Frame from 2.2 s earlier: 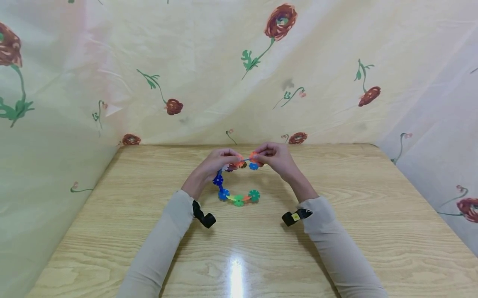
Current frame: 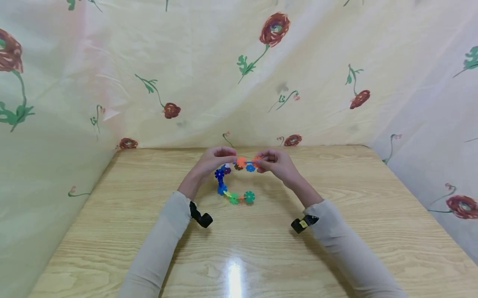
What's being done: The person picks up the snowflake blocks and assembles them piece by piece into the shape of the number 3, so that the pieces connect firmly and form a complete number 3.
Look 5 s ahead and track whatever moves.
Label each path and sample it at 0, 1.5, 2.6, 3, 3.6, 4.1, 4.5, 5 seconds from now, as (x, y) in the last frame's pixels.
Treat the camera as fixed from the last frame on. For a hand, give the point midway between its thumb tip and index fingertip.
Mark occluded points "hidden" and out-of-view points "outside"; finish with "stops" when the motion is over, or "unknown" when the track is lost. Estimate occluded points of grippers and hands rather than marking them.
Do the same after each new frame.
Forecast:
multicolored snowflake block chain: (220, 175) (227, 160) (219, 156) (220, 155) (221, 154) (221, 154) (224, 152) (227, 152)
orange snowflake block: (257, 162) (259, 173) (238, 191) (236, 192) (235, 191) (235, 191) (236, 190) (239, 190)
left hand: (244, 156) (255, 162) (244, 174) (243, 174) (243, 174) (243, 174) (245, 172) (248, 173)
right hand: (263, 160) (268, 170) (260, 170) (255, 167) stops

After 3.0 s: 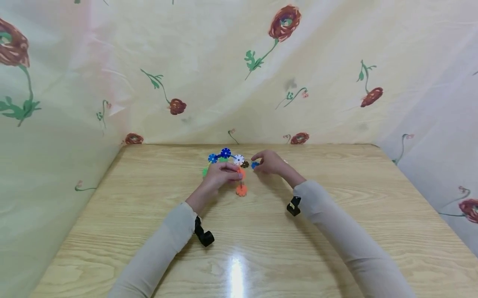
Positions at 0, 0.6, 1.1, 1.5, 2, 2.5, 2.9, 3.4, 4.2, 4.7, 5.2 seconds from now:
right hand: (261, 165) (263, 167) (260, 167) (261, 164) (262, 166) (260, 169) (259, 169) (259, 168) (284, 159) (290, 160) (290, 161)

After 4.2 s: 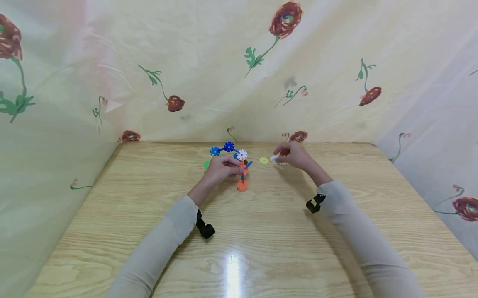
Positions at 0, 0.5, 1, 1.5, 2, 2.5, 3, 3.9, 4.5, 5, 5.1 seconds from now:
white snowflake block: (284, 161) (284, 161) (281, 161) (270, 155) (257, 156) (254, 159) (254, 160) (253, 162) (252, 158) stops
right hand: (283, 157) (289, 159) (289, 159) (278, 155) (265, 156) (262, 158) (262, 159) (261, 160) (261, 156) stops

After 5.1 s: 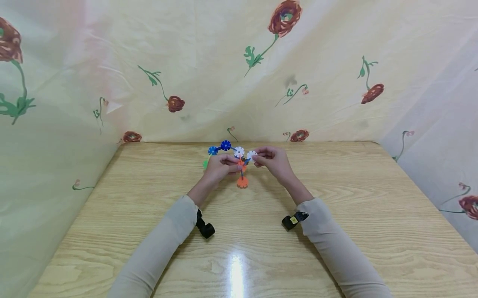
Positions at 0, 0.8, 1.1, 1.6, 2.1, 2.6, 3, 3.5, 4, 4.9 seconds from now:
multicolored snowflake block chain: (226, 146) (225, 157) (223, 167) (224, 172) (216, 177) stops
orange snowflake block: (243, 183) (249, 186) (254, 190) (254, 192) (253, 191) (253, 190) (256, 189) (257, 191) stops
blue snowflake block: (247, 161) (247, 165) (247, 170) (245, 172) stops
white snowflake block: (252, 156) (250, 159) (247, 163) stops
left hand: (249, 165) (240, 149) (246, 154) (250, 163) stops
right hand: (261, 155) (260, 156) (257, 159) (255, 161) (260, 155) (272, 155) (273, 159) (274, 161) (273, 161) (267, 152)

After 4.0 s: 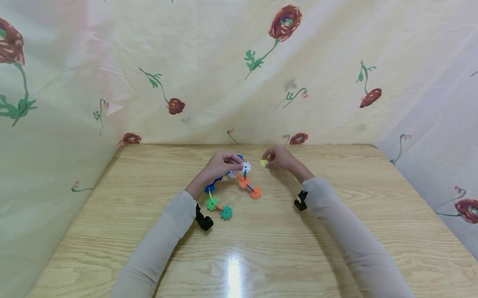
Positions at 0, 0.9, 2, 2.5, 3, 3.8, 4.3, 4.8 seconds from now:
yellow snowflake block: (264, 163) (259, 157) (250, 160) (248, 162) (247, 161) (245, 161) stops
right hand: (273, 163) (266, 155) (258, 160) (256, 161) (258, 160) (254, 160) (257, 156) (278, 154)

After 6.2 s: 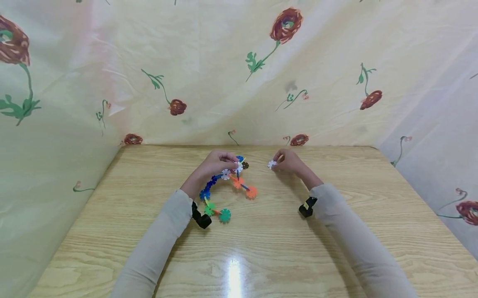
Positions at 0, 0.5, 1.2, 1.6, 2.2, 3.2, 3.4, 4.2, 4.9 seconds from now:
white snowflake block: (273, 164) (264, 160) (252, 153) (251, 156) (249, 157) (249, 158) (248, 158) (246, 159) (243, 155)
right hand: (282, 165) (272, 159) (260, 151) (259, 153) (257, 155) stops

